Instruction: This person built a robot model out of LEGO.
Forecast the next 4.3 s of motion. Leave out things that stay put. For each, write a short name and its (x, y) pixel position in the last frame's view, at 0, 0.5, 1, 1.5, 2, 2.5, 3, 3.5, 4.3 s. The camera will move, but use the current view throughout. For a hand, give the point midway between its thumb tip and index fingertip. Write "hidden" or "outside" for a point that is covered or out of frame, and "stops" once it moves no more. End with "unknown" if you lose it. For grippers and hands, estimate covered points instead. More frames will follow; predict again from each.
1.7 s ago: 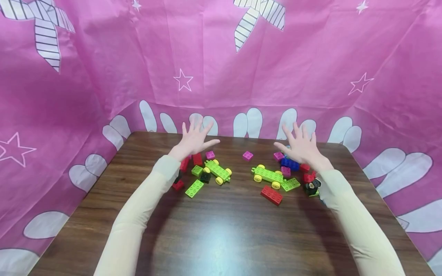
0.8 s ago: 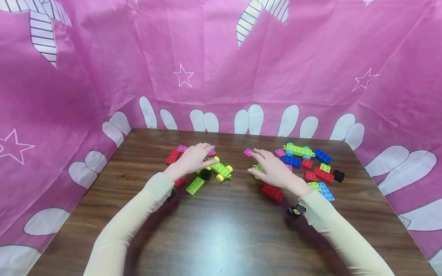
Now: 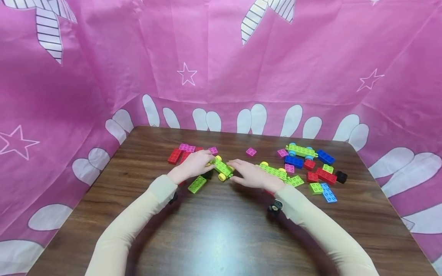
lime green car base with yellow wheels: (222, 168) (222, 167) (222, 167) (224, 169) (225, 169) (228, 171) (231, 174) stops
left hand: (219, 165) (215, 164) (217, 164) (220, 164) (220, 164) (225, 165) (229, 168) stops
right hand: (232, 172) (235, 170) (236, 172) (239, 175) (238, 176) (241, 180) (242, 185) (242, 186) (244, 179)

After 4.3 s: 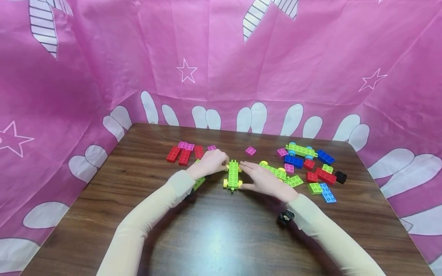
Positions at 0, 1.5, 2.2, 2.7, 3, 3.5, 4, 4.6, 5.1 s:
small pink square brick: (211, 148) (211, 148) (211, 148) (211, 148) (211, 148) (214, 148) (215, 148) (220, 149) (224, 154)
left hand: (231, 168) (233, 167) (227, 151) (219, 150) (217, 151) (216, 152) (217, 151) (223, 150) (226, 155)

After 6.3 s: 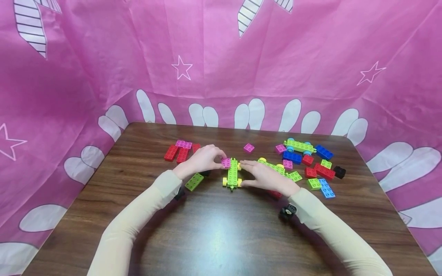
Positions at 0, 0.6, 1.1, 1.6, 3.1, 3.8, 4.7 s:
small pink square brick: (226, 163) (229, 163) (233, 165) stops
left hand: (230, 164) (233, 165) (236, 166) stops

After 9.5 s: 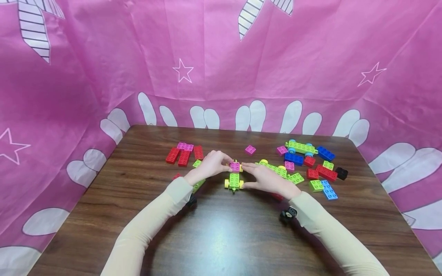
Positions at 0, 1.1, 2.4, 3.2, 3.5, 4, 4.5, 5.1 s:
left hand: (237, 167) (238, 168) (207, 177) (201, 182) (202, 185) (204, 187) (203, 192) (203, 193)

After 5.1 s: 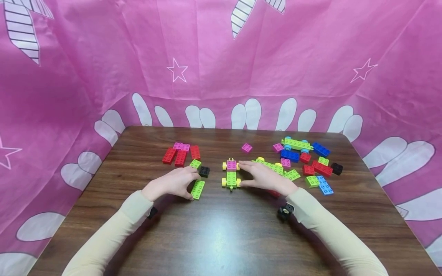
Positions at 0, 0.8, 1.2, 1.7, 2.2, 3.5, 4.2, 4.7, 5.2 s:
lime green rectangular plate: (198, 189) (211, 174) (222, 166) (227, 165) (229, 167) stops
left hand: (200, 192) (213, 176) (225, 168) (230, 166) (233, 168) (235, 171) stops

